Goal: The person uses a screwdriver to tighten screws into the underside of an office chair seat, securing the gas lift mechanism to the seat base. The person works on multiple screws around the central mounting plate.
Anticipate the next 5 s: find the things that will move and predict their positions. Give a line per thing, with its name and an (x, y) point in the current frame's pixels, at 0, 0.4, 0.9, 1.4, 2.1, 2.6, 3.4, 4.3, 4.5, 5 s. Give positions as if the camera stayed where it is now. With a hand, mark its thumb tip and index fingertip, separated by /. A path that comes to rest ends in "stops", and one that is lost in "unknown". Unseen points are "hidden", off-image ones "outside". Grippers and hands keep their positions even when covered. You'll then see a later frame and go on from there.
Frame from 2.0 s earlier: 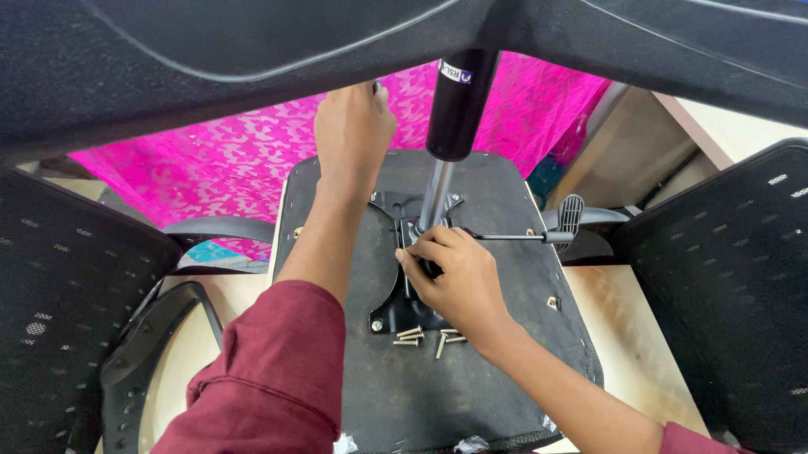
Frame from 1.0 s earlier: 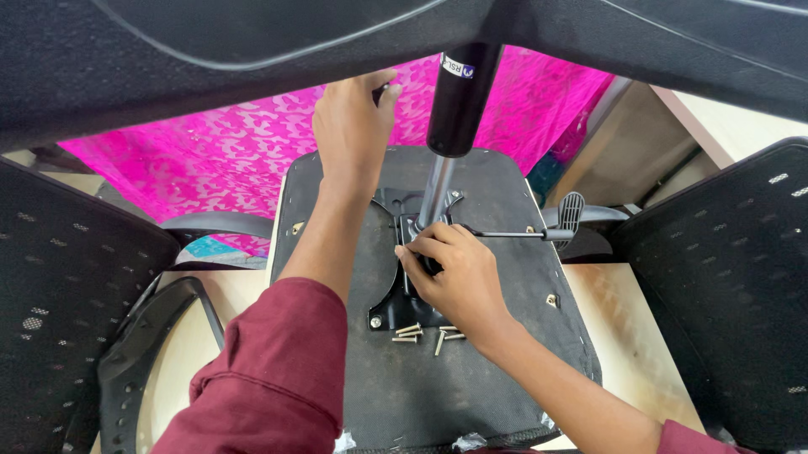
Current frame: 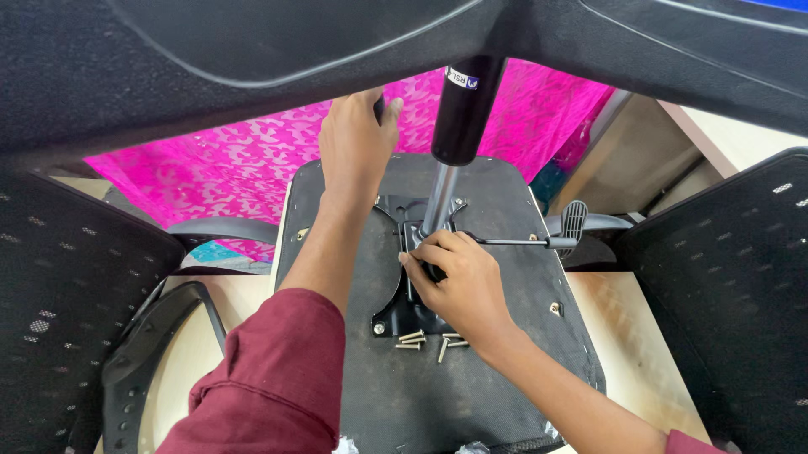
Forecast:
left hand: (394, 106)/(380, 96) (394, 105)/(377, 93) (391, 99)/(383, 89) (376, 95)/(376, 90) (376, 99)/(369, 91) (372, 101)/(371, 109) (375, 97)/(370, 87) (380, 100)/(372, 87) (375, 95)/(370, 93) (381, 102)/(373, 92)

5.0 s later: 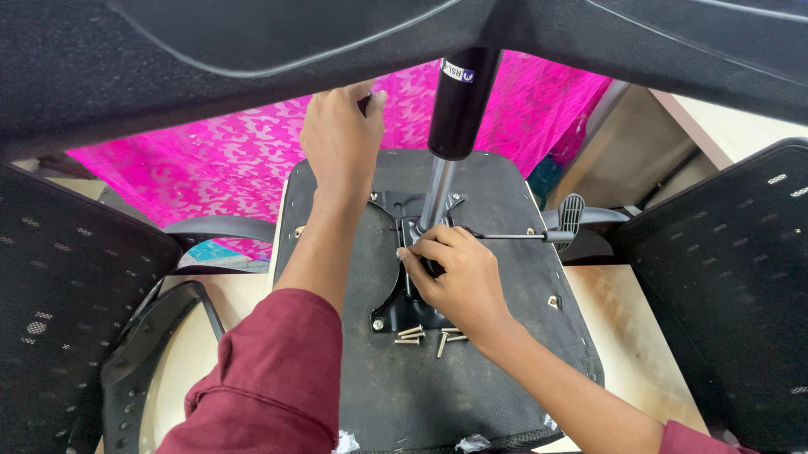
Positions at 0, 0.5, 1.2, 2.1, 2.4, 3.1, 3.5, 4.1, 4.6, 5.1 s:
left hand: (377, 97)/(368, 87) (366, 89)/(361, 84) (371, 93)/(366, 80) (360, 94)/(359, 83) (367, 97)/(360, 89) (379, 95)/(370, 81) (377, 96)/(368, 82) (363, 98)/(359, 87) (377, 92)/(363, 80) (383, 100)/(370, 96)

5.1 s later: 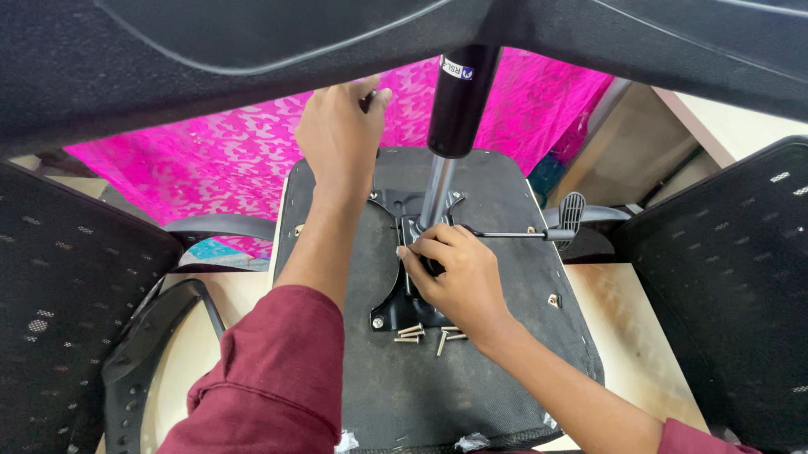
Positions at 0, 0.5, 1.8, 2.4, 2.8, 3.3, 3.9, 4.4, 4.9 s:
left hand: (382, 99)/(369, 96) (370, 88)/(360, 84) (367, 92)/(362, 80) (367, 94)/(370, 83) (376, 94)/(369, 80) (372, 90)/(369, 74) (375, 93)/(369, 78) (370, 97)/(367, 72) (369, 94)/(366, 88)

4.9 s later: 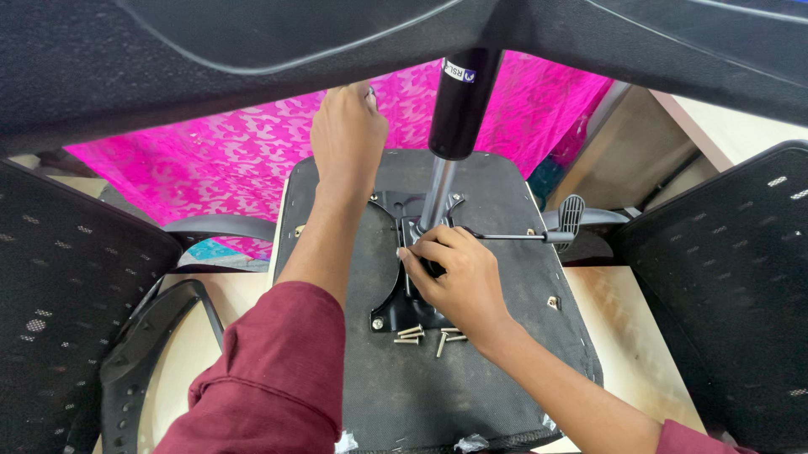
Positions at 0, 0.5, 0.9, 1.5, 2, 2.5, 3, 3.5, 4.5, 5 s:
left hand: (370, 96)/(367, 90) (386, 102)/(369, 86) (376, 95)/(372, 78) (380, 98)/(370, 83) (366, 98)/(365, 74) (368, 98)/(364, 73) (385, 99)/(373, 82) (378, 99)/(368, 82) (372, 101)/(357, 84) (369, 98)/(362, 81)

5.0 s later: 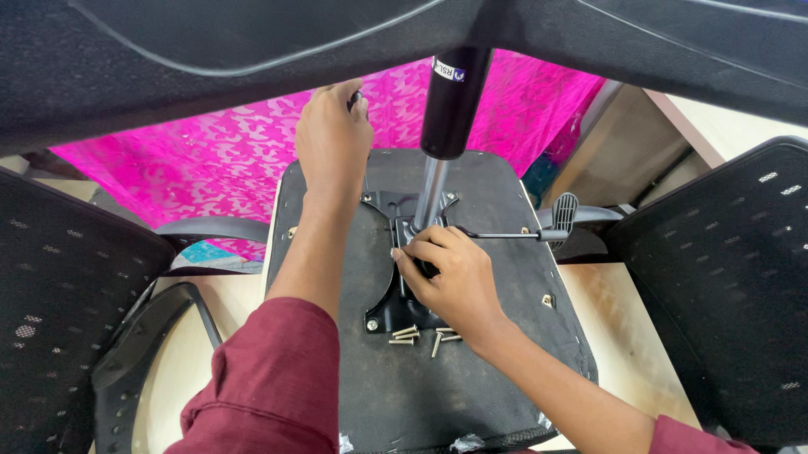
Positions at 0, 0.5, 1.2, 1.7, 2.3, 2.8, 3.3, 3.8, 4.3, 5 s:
black-handled screwdriver: (353, 101) (355, 113) (353, 115) (354, 125) (411, 155) (520, 233) (619, 241) (609, 265) (609, 267) (679, 268)
silver screw: (404, 330) (404, 330) (404, 330) (404, 330) (404, 330) (404, 330) (404, 330) (413, 335) (414, 340) (576, 371)
left hand: (361, 99)/(353, 82) (376, 100)/(347, 96) (368, 100)/(350, 90) (360, 117)/(351, 88) (411, 191)/(429, 162) (521, 277)/(523, 237) (428, 362)/(420, 340) (419, 347)/(410, 338) (429, 350)/(414, 337) (586, 378)/(582, 365)
right hand: (396, 254)/(409, 256) (396, 252)/(407, 254) (395, 253)/(408, 255) (396, 255)/(409, 256) (424, 254)/(445, 199) (511, 248)/(551, 203) (653, 216)/(651, 194) (628, 234)/(629, 219) (631, 237)/(631, 222) (702, 238)/(727, 228)

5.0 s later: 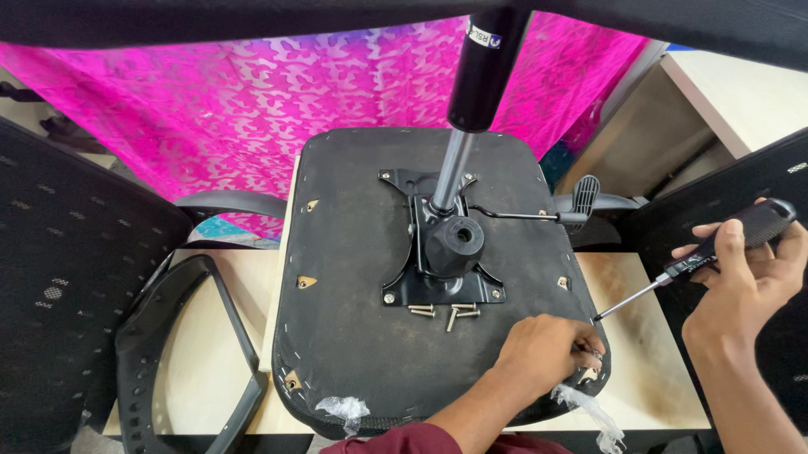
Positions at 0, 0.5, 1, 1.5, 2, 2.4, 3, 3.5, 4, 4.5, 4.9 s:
black-handled screwdriver: (701, 257) (728, 296) (715, 320) (707, 322) (692, 325) (700, 325) (695, 327) (690, 327) (691, 326) (691, 328) (697, 329)
silver screw: (590, 354) (610, 369) stops
left hand: (598, 363)/(594, 351) (611, 378)/(613, 365) (612, 383)/(611, 368) (613, 387)/(608, 369) (616, 389)/(614, 374) (622, 385)/(611, 369) (614, 379)/(607, 372) stops
right hand: (727, 228)/(754, 218) (759, 264)/(783, 251) (776, 273)/(786, 260) (782, 283)/(773, 265) (744, 283)/(744, 274) (787, 295)/(743, 273) (765, 294)/(737, 279) (755, 281)/(741, 270) (757, 278)/(742, 269) (755, 286)/(740, 271) (779, 296)/(755, 269)

